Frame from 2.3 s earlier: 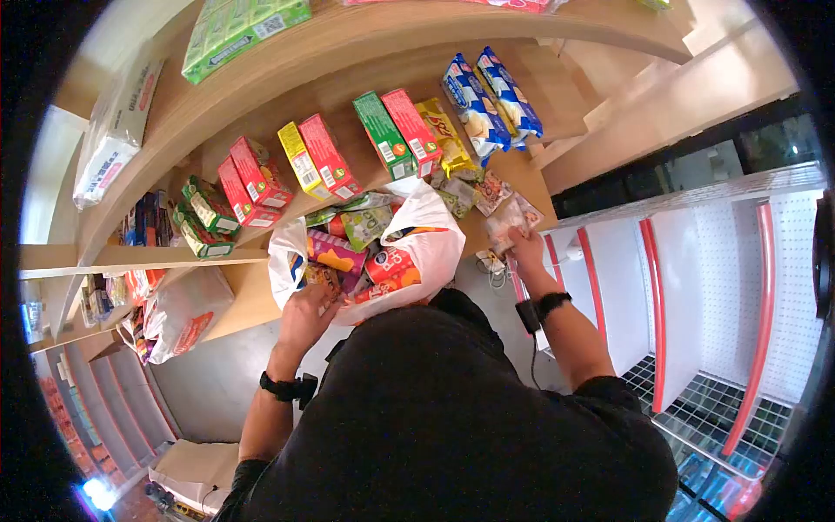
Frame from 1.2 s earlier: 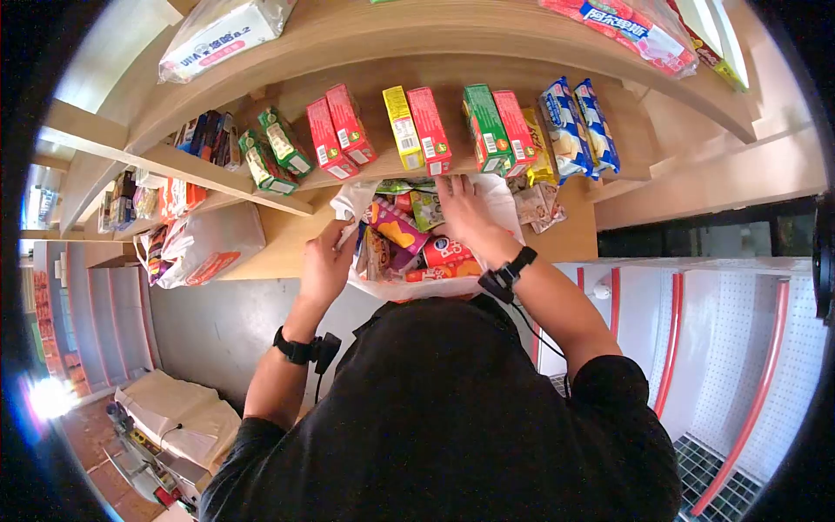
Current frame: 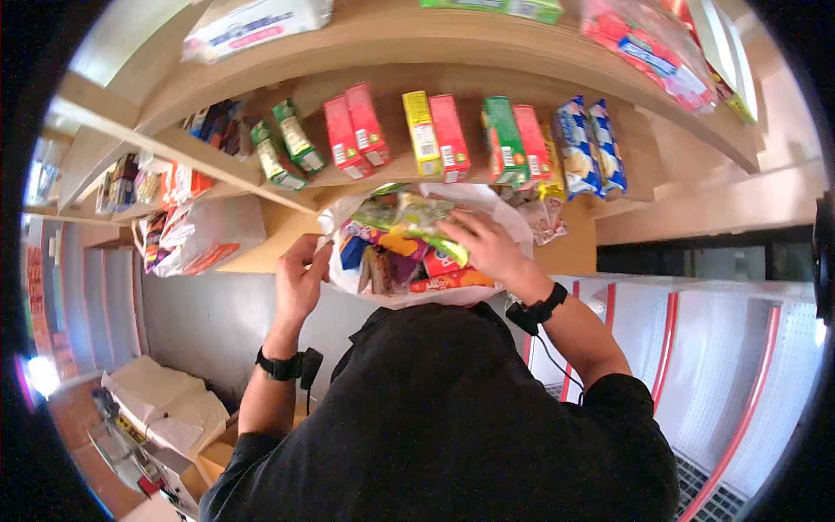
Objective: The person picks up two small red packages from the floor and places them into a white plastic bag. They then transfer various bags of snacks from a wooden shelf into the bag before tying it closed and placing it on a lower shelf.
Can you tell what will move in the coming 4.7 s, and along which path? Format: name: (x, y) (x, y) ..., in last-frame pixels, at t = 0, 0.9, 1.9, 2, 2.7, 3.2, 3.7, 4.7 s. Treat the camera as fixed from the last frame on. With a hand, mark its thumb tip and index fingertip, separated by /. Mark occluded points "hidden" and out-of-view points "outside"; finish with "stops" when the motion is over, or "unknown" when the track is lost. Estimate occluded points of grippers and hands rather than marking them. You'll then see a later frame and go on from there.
small green snack packet: (428, 222) (548, 253) (515, 212) (515, 212) (515, 212) (515, 212) hidden hidden
small green snack packet: (376, 210) (376, 210) (377, 212) (374, 212) (391, 241) (548, 236) (518, 210) hidden
small red-brown snack packet: (377, 270) (377, 270) (377, 270) (377, 270) (377, 270) (377, 270) (377, 270) (504, 237)
left hand: (326, 247)/(328, 247) (344, 238)/(345, 239) (329, 229)/(329, 231) (328, 234)/(328, 235) (321, 234)/(323, 237) (328, 232)/(326, 234) (319, 242)/(320, 244) (315, 241)/(317, 245)
right hand: (461, 243)/(440, 224) (559, 256)/(560, 247) (393, 236)/(404, 189) (382, 233)/(398, 184) (430, 247)/(407, 219) (553, 245)/(560, 240) (520, 241)/(524, 231) (520, 252)/(521, 238)

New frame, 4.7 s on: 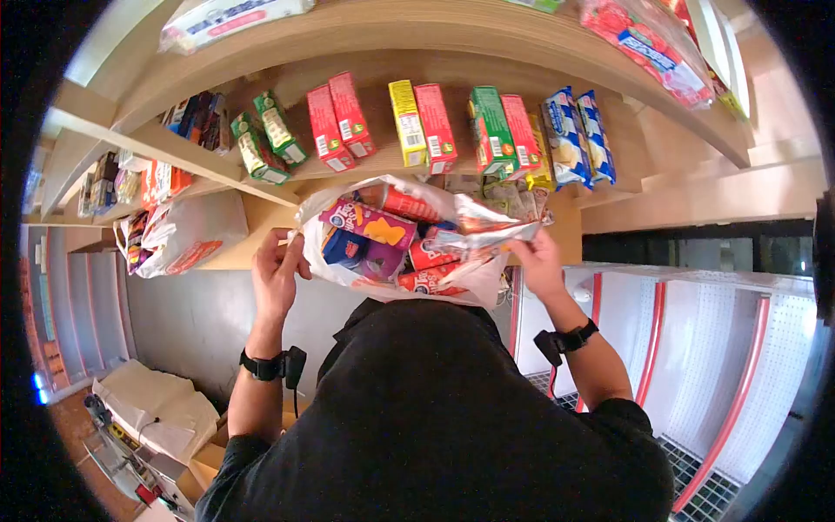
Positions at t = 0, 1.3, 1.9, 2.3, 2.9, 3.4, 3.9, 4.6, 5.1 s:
white plastic bag with orange print: (404, 243) (409, 248) (401, 249) (401, 247) (410, 245) (405, 246) (428, 240) (433, 240) (425, 234)
small red-brown snack packet: (492, 228) (515, 219) (520, 204) hidden hidden hidden hidden hidden hidden
red potato chip can: (434, 249) (434, 249) (434, 249) (434, 249) (436, 252) (439, 250) (564, 242) (591, 219) (581, 203)
left hand: (299, 237)/(300, 240) (304, 243)/(305, 246) (304, 243)/(306, 245) (303, 240)/(304, 242) (307, 230)/(309, 230) (301, 233)/(302, 233) (309, 218)/(307, 217) (324, 217)/(320, 221) (324, 217)/(320, 217)
right hand: (509, 243)/(509, 229) (525, 223)/(522, 221) (494, 228)/(495, 219) (502, 283)/(496, 260) (453, 251)/(441, 234) (463, 261)/(448, 230) (537, 263)/(555, 236) (577, 216)/(592, 213) (568, 222)/(571, 219)

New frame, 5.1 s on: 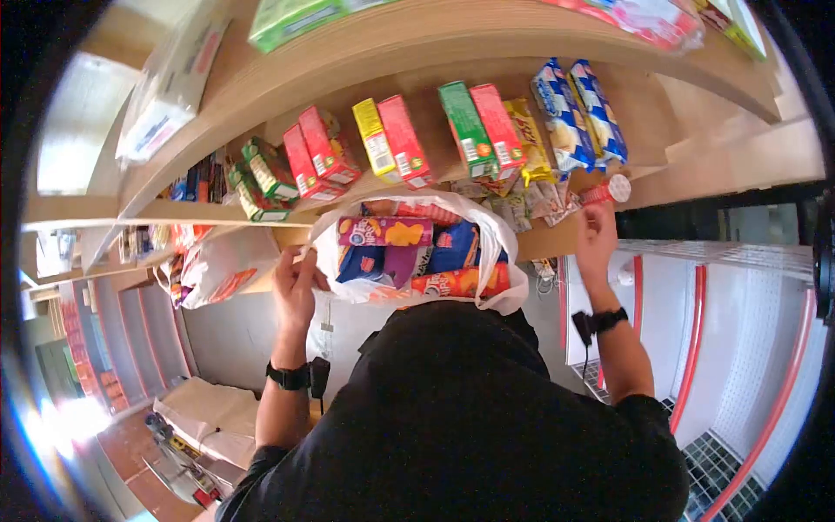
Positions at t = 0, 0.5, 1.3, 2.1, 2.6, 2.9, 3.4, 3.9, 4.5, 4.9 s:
white plastic bag with orange print: (415, 252) (384, 259) (406, 252) (425, 251) (416, 258) (389, 274) (359, 283) (410, 261) (419, 250) (391, 261)
purple potato chip can: (385, 232) (378, 233) (614, 260) (606, 210) (607, 198) stops
orange potato chip can: (459, 282) (459, 282) (459, 282) (459, 282) (459, 282) (459, 282) (429, 275) (626, 260) (602, 227) (603, 229)
left hand: (311, 252)/(311, 251) (311, 256)/(311, 251) (298, 231)/(303, 224) (297, 257)/(294, 256) (299, 266)/(299, 259) (305, 272)/(308, 269) (288, 272)/(292, 270) (293, 248)/(296, 248) (295, 265)/(295, 255) (304, 257)/(306, 253)
right hand: (579, 215)/(584, 210) (388, 254)/(383, 221) (587, 263)/(609, 253) (596, 214)/(612, 206) (573, 231)/(580, 223) (411, 289)/(401, 270) (432, 301)/(432, 265) (610, 261)/(631, 256) (587, 232)/(603, 225) (448, 272)/(453, 254)

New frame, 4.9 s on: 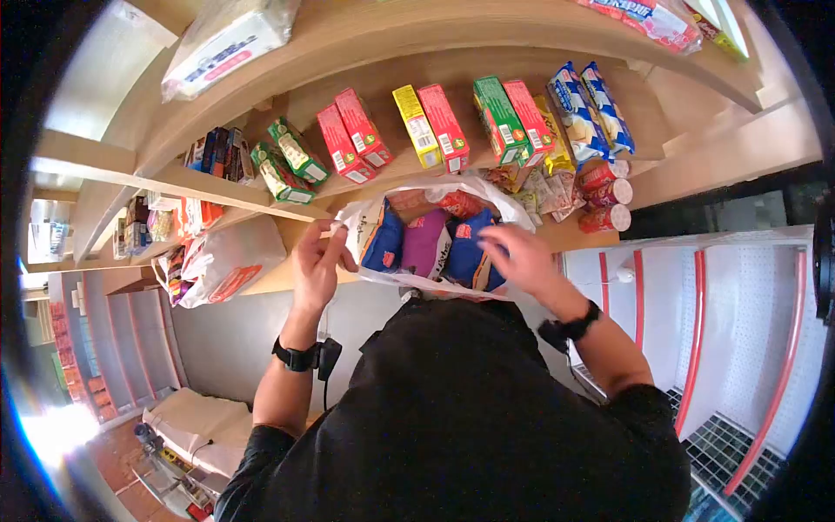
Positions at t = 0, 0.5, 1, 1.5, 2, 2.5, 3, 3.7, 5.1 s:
white plastic bag with orange print: (433, 236) (395, 250) (415, 244) (435, 241) (421, 244) (397, 254) (345, 264) (338, 258) (340, 279)
red potato chip can: (457, 202) (421, 211) (592, 232) (586, 221) (571, 229) stops
blue and cream snack bag: (381, 238) (381, 238) (381, 238) (381, 238) (381, 238) (372, 244) (359, 254) (420, 246) (524, 225)
left hand: (343, 231)/(343, 229) (312, 256)/(315, 255) (308, 234)/(311, 234) (318, 234)/(318, 236) (317, 239)/(317, 245) (337, 282)/(338, 279) (279, 255)/(286, 259) (280, 254)/(286, 258) (248, 295)/(251, 301)
right hand: (486, 249)/(490, 231) (413, 228)/(420, 198) (584, 240)/(616, 230) (575, 220)/(597, 215) (549, 261)/(559, 263) (339, 269)/(355, 268) (336, 261)/(366, 270) (459, 233)/(470, 255) (570, 244)/(565, 248)

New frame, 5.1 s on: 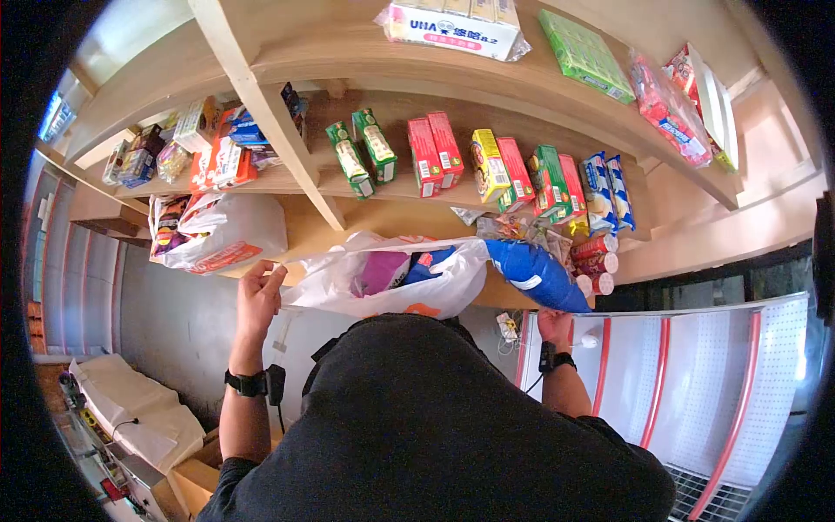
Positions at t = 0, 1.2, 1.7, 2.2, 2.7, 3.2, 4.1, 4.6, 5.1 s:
white plastic bag with orange print: (389, 277) (384, 267) (377, 259) (352, 259) (386, 266) (381, 262) (336, 266) (361, 271) (348, 268)
blue and cream snack bag: (536, 273) (455, 211) stops
purple and white snack bag: (382, 271) (382, 271) (359, 260) (464, 273) (523, 254) (510, 263) stops
blue and cream snack bag: (421, 268) (421, 268) (421, 268) (421, 268) (421, 268) (401, 276) (437, 277) (475, 249) (485, 237)
left hand: (282, 266)/(280, 274) (297, 259)/(296, 265) (289, 245)/(287, 248) (271, 231)/(273, 238) (278, 235)/(280, 240) (286, 237)/(288, 243) (258, 245)/(260, 248) (252, 244)/(256, 240) (256, 252)/(255, 257)
right hand: (567, 296)/(564, 299) (429, 275)/(428, 259) (369, 254)/(358, 241) (485, 288)/(487, 276) (533, 258)/(518, 259) (421, 301)/(403, 274) (463, 286)/(464, 267) (505, 251)/(490, 255) (429, 276)/(433, 259)

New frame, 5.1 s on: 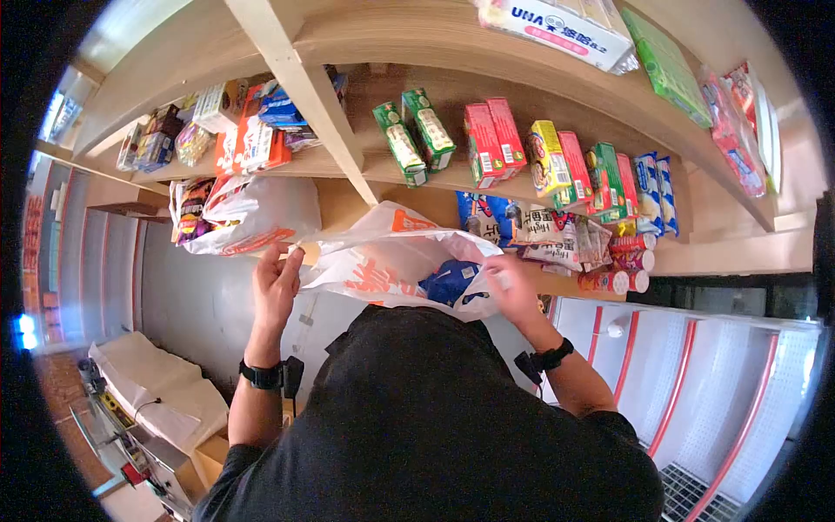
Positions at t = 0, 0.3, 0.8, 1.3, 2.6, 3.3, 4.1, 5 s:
white plastic bag with orange print: (398, 262) (405, 260) (395, 259) (383, 273) (360, 277) (334, 280) (316, 424) (249, 475)
blue and cream snack bag: (449, 282) (443, 286) (439, 278) (434, 267) (457, 233) (427, 210) (427, 210) hidden
left hand: (299, 251)/(297, 255) (301, 239)/(301, 242) (294, 240)/(295, 246) (296, 246)/(296, 251) (256, 273)/(257, 279) (319, 316)/(302, 263) (352, 455)/(306, 443) (258, 477)/(244, 474)
right hand: (483, 274)/(488, 257) (459, 311)/(444, 289) (446, 282)/(436, 266) (472, 269)/(464, 248) (484, 232)/(476, 229) (396, 293)/(392, 289) (311, 401)/(299, 395) (243, 466)/(244, 456)

